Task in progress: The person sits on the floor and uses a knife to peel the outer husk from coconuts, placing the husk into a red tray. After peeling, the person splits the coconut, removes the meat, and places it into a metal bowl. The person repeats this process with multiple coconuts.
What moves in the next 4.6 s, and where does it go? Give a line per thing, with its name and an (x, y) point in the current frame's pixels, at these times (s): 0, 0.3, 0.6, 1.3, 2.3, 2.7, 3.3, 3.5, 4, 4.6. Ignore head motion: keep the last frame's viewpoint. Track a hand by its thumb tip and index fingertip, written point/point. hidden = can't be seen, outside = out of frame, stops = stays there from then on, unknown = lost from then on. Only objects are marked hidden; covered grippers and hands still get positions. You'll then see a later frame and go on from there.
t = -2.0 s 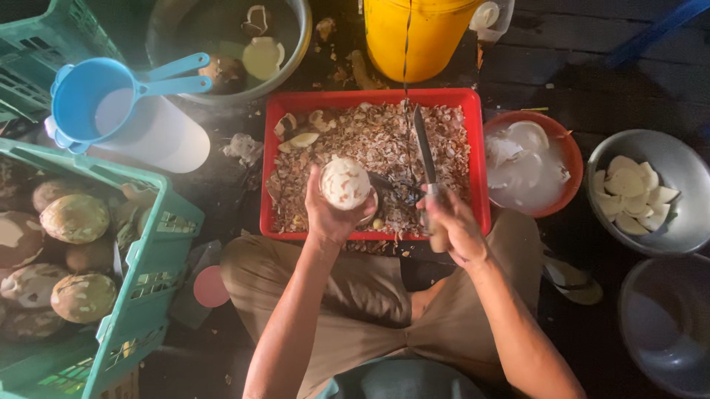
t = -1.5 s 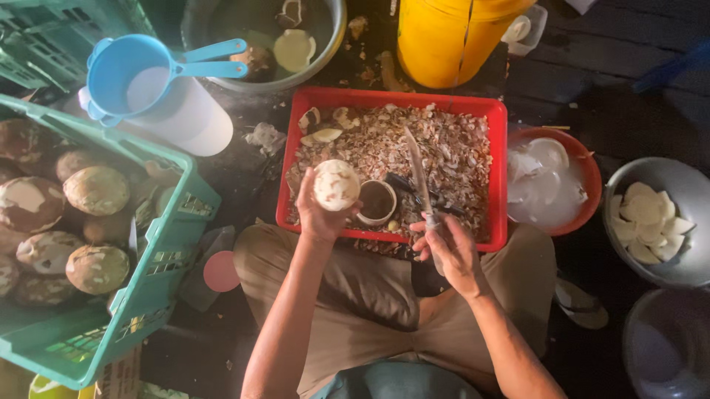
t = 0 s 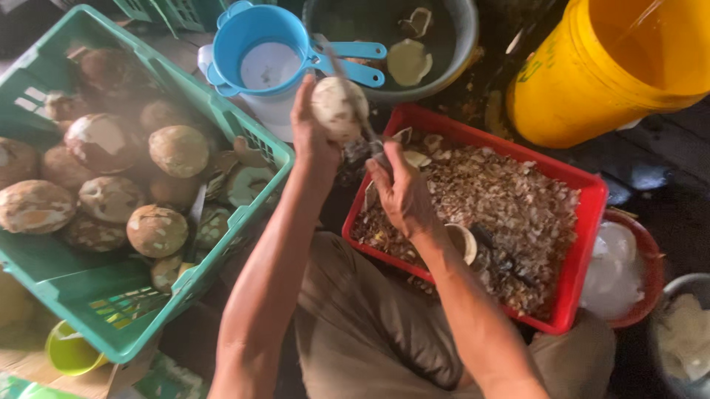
dark-handled knife: (357, 111) (312, 98) (263, 43) (254, 39) (465, 189) (506, 253) (553, 223) (517, 227) (541, 247) (570, 242)
peeled white coconut: (339, 109) (287, 77) (248, 32) (244, 34) outside outside (480, 254) (471, 258) (473, 257) (467, 253)
left hand: (305, 76)/(335, 78) (249, 33)/(295, 49) outside outside/(240, 10) outside (280, 16)/outside (467, 244)/(460, 232) (456, 252)/(445, 227) (477, 287)/(462, 225) (467, 279)/(458, 223)
right hand: (372, 165)/(381, 157) (334, 136)/(336, 110) (287, 83)/(292, 66) (275, 70)/(279, 56) (465, 224)/(451, 211) (500, 290)/(487, 277) (505, 267)/(511, 246) (486, 271)/(504, 249) (540, 290)/(531, 275) (571, 295)/(560, 285)

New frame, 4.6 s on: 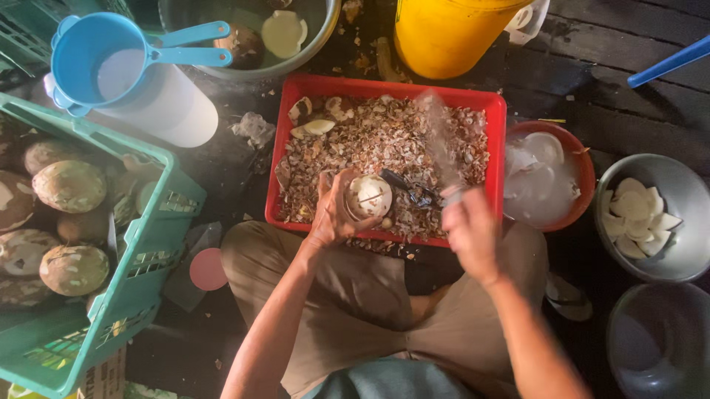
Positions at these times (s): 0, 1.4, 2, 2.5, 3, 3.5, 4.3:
dark-handled knife: (443, 155) (392, 224) (382, 222) (375, 195) (411, 216) (400, 163) (400, 163)
peeled white coconut: (369, 197) (376, 208) (371, 198) (375, 192) (347, 184) (372, 186) (381, 171)
left hand: (379, 221)/(356, 171) (444, 185)/(446, 125) (390, 191)/(329, 166) (384, 194)/(356, 177) (348, 174)/(329, 167) (385, 182)/(365, 160) (325, 153)/(334, 151)
right hand: (455, 203)/(447, 198) (391, 240)/(400, 233) (391, 238)/(402, 229) (400, 226)/(395, 238) (433, 241)/(428, 246) (378, 223)/(375, 165) (431, 183)/(442, 148)

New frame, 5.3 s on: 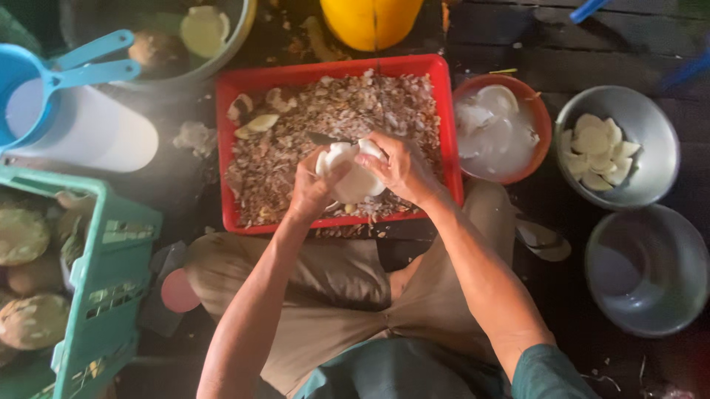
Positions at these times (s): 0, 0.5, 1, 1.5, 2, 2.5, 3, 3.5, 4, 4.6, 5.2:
peeled white coconut: (351, 172) (362, 142) (372, 165) (341, 200) (357, 185) (333, 198) (339, 199) (363, 190) (390, 169) (350, 178) (316, 144)
white coconut meat piece: hidden (521, 115) (549, 141) (547, 108) (582, 136) (690, 203) stops
flip-flop sandal: (541, 239) (541, 239) (541, 239) (541, 239) (541, 239) (541, 239) (517, 245) (501, 268) hidden hidden hidden
dark grey basin: (647, 269) (647, 269) (647, 269) (647, 269) (647, 269) (647, 269) (647, 269) (605, 261) (542, 237) stops
left hand: (347, 166)/(347, 154) (368, 136)/(361, 125) (394, 153)/(385, 140) (370, 179)/(358, 165) (386, 166)/(377, 155) (369, 181)/(355, 163) (375, 182)/(363, 166) (404, 171)/(387, 157) (397, 154)/(385, 143) (338, 167)/(332, 155) (304, 131)/(296, 131)
right hand: (359, 159)/(364, 147) (494, 111)/(491, 106) (521, 151)/(526, 151) (507, 136)/(514, 130) (556, 160)/(554, 164) (544, 230)/(557, 218) (543, 241)/(568, 229) (544, 253)/(551, 250) (529, 202)/(529, 213) (360, 155)/(351, 149) (385, 125)/(373, 113)

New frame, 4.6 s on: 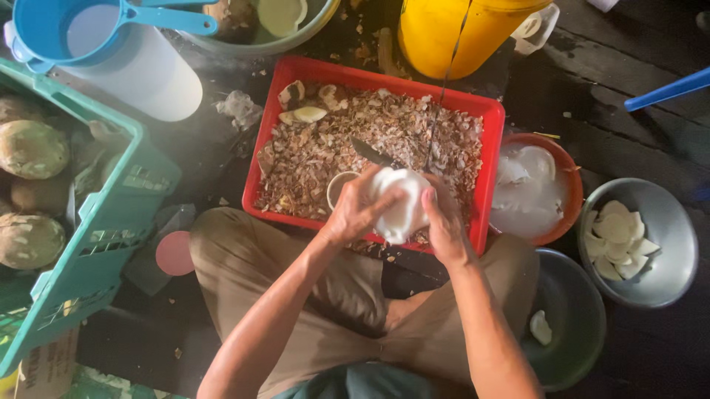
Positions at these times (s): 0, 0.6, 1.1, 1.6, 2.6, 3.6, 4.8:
peeled white coconut: (399, 204) (379, 156) (574, 218) (539, 287) stops
left hand: (402, 195)/(396, 180) (375, 146)/(365, 142) (432, 165)/(410, 128) (387, 176)/(359, 142) (385, 174)/(366, 150) (384, 171)/(365, 149) (286, 100)/(280, 93)
right hand: (428, 190)/(416, 179) (456, 165)/(445, 148) (586, 215)/(574, 199) (574, 249)/(594, 253) (513, 194)/(530, 195) (559, 183)/(554, 182) (595, 180)/(588, 179)

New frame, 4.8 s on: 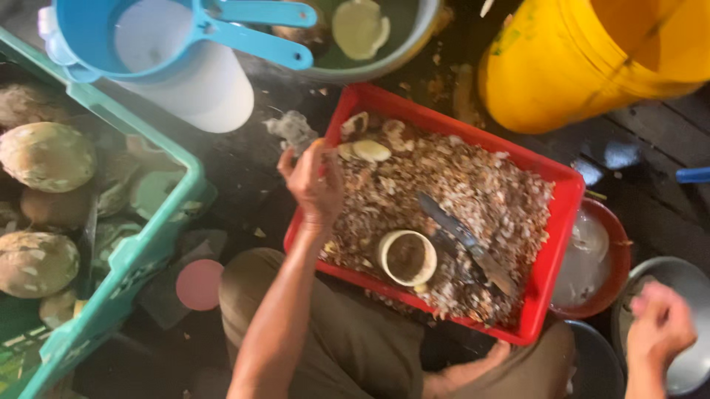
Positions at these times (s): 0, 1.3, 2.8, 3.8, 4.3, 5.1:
dark brown coconut: (305, 22) outside (420, 276) (429, 270) stops
pale tan coconut: (47, 156) (47, 156) (47, 156) (281, 169) (431, 52) hidden
left hand: (329, 151)/(323, 141) (327, 122)/(316, 115) (345, 270)/(332, 229) (296, 184)/(259, 126) (107, 166)/(60, 139) outside
right hand: (658, 293)/(648, 288) outside (444, 250)/(442, 230) (443, 231)/(411, 211) (479, 38)/(441, 36) (503, 162)/(474, 158)

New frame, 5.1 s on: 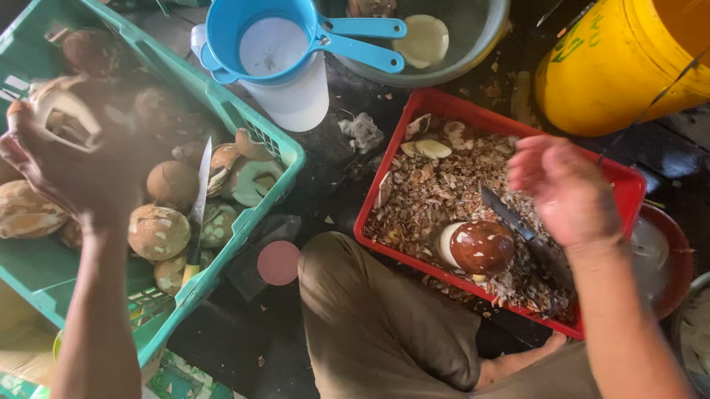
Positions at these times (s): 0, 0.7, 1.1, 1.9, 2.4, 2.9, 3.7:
brown coconut with white patch: (72, 116) (484, 48) hidden hidden hidden hidden hidden
spotted tan coconut: (159, 232) (164, 227) (168, 224) (389, 195) (431, 152) (447, 68) (246, 173)
left hand: (119, 133)/(37, 88) (181, 182)/(175, 177) (189, 242)/(145, 211) (414, 258)/(368, 151) (279, 207)/(253, 171) (193, 203)/(151, 160) (177, 203)/(156, 162)
right hand: (555, 150)/(527, 148) (516, 46)/(487, 34) (501, 79)/(481, 75) (410, 248)/(429, 161) (479, 163)/(444, 141) (471, 97)/(482, 46) (253, 214)/(229, 149)

